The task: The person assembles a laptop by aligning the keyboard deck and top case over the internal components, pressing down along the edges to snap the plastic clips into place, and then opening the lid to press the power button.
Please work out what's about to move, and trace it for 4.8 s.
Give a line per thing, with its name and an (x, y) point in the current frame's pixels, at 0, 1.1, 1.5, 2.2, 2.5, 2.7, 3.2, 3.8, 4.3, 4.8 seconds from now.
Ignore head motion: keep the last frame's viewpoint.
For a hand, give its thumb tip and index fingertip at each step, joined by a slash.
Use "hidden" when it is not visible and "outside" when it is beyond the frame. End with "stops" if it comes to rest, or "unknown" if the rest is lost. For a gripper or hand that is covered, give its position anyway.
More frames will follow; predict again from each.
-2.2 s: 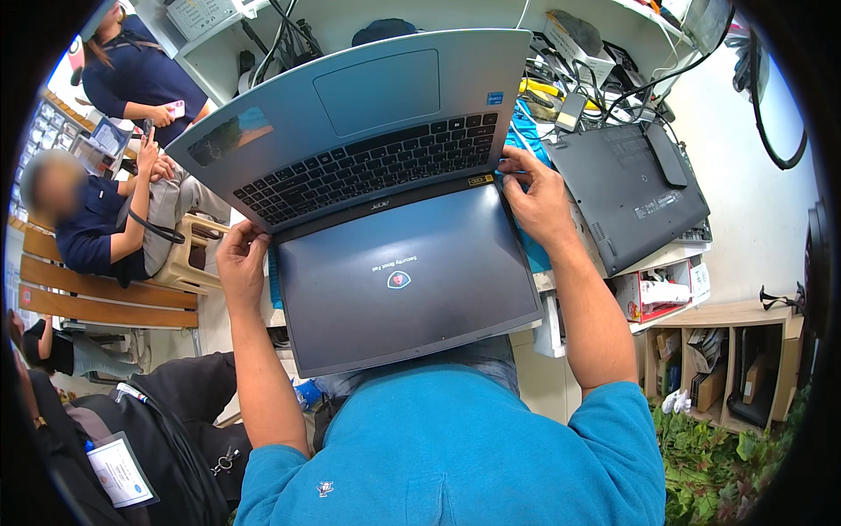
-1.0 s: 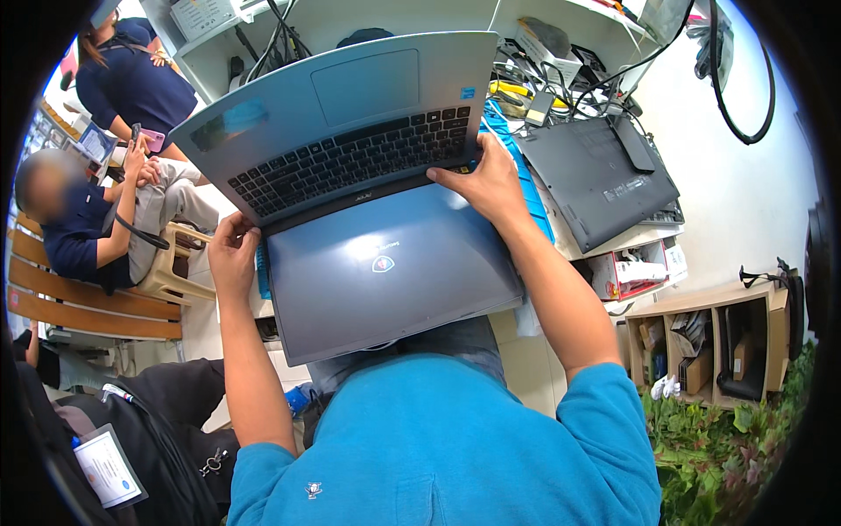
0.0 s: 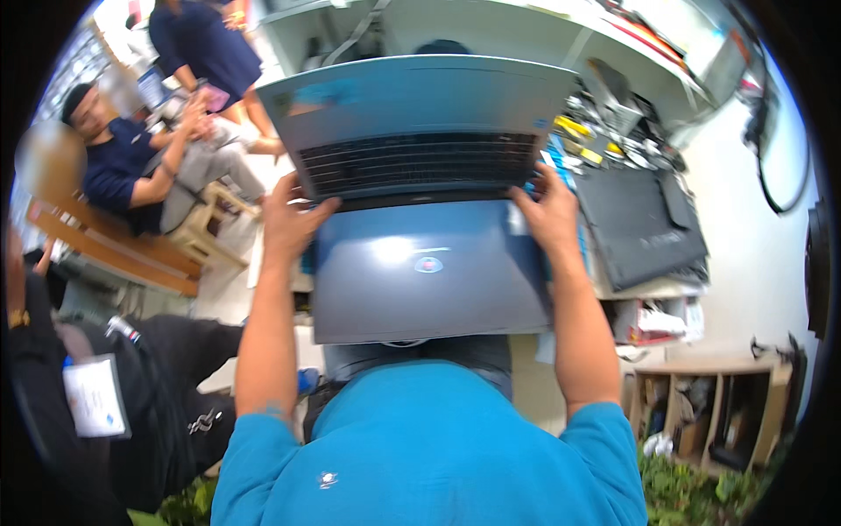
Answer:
left hand: (333, 200)/(313, 176) (300, 203)/(275, 166) (302, 205)/(277, 170) (298, 204)/(274, 170) (301, 206)/(277, 172) (306, 209)/(284, 175) (324, 203)/(283, 177) (339, 198)/(315, 172) (357, 191)/(309, 158) (351, 189)/(315, 160)
right hand: (517, 190)/(536, 168) (522, 160)/(530, 145) (523, 162)/(531, 145) (502, 151)/(531, 141) (497, 155)/(531, 145) (486, 145)/(529, 142) (488, 138)/(531, 142) stops

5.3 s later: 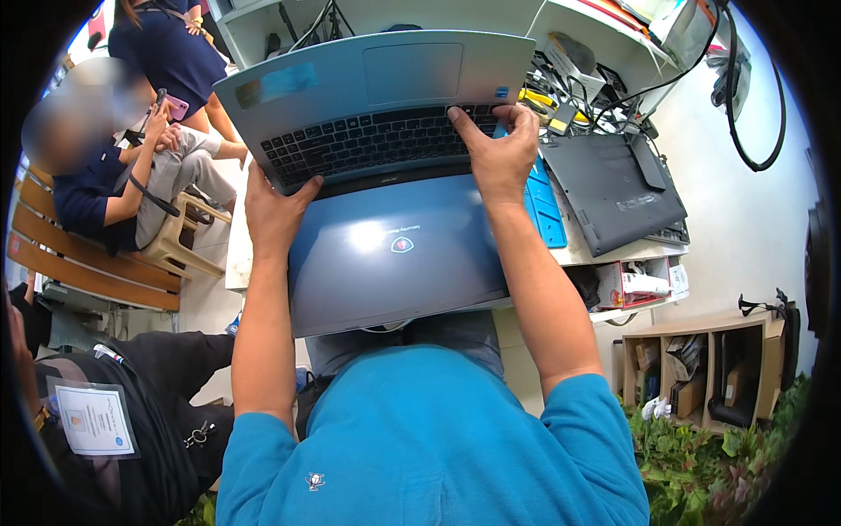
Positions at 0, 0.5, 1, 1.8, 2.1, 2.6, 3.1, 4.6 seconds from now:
left hand: (318, 178)/(283, 155) (314, 189)/(281, 155) (295, 196)/(265, 162) (288, 197)/(266, 168) (289, 197)/(267, 167) (303, 201)/(279, 184) (387, 237)/(389, 190) (375, 252)/(383, 203)
right hand: (453, 112)/(496, 114) (464, 128)/(509, 109) (469, 167)/(509, 134) (458, 164)/(497, 127) (463, 163)/(493, 125) stops

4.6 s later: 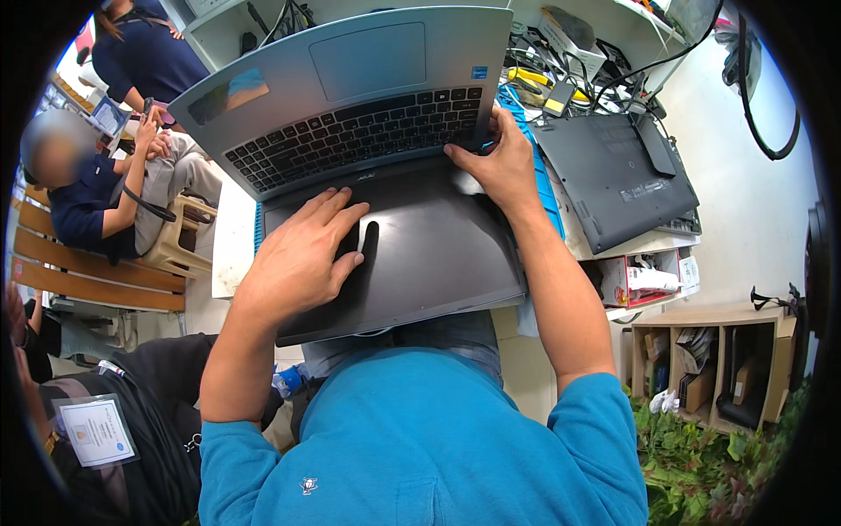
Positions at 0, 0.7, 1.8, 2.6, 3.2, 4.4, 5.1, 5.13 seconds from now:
left hand: (353, 256)/(358, 203) (301, 244)/(300, 192) (227, 234)/(217, 198) (234, 235)/(222, 199) (226, 233)/(218, 194) (286, 41)/(283, 33) (321, 32)/(314, 29) (321, 32)/(313, 29)
right hand: (452, 148)/(474, 114) (450, 144)/(475, 115) (450, 145)/(476, 115) (452, 145)/(476, 118) (452, 145)/(477, 113) (447, 309)/(431, 316) (429, 309)/(408, 307) (429, 309)/(408, 307)

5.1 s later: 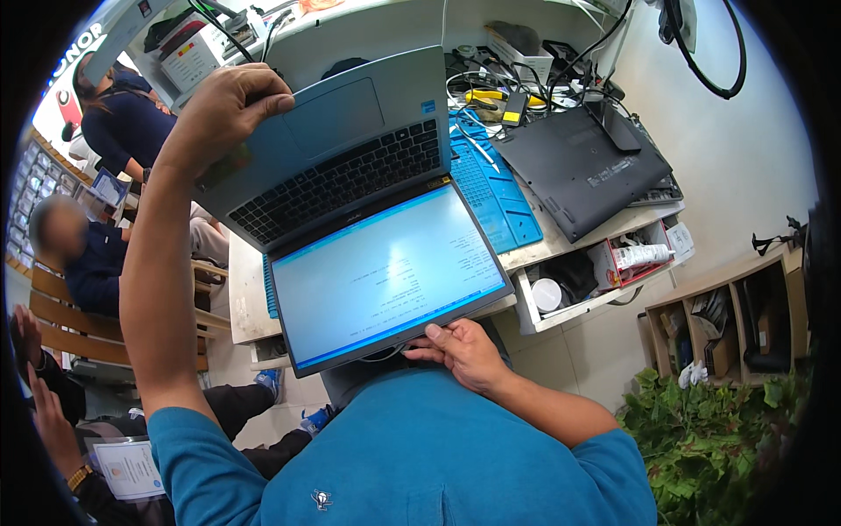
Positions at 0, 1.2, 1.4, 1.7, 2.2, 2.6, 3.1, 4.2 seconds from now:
silver Acer laptop: (353, 213) (344, 226) (338, 233) (348, 245) (348, 244) (347, 243) (349, 240) (367, 220)
left hand: (289, 101)/(283, 98) (238, 122)/(223, 138) (231, 135)/(218, 154) (233, 163)/(218, 186) (249, 175)/(229, 197) (248, 176)/(224, 200) (243, 164)/(229, 153) (235, 145)/(223, 125)
right hand: (430, 326)/(411, 328) (485, 223)/(468, 221) (477, 208)/(465, 215) (471, 186)/(462, 196) (471, 185)/(468, 183) (480, 191)/(476, 187) (495, 215)/(490, 207) (497, 246)/(493, 231)

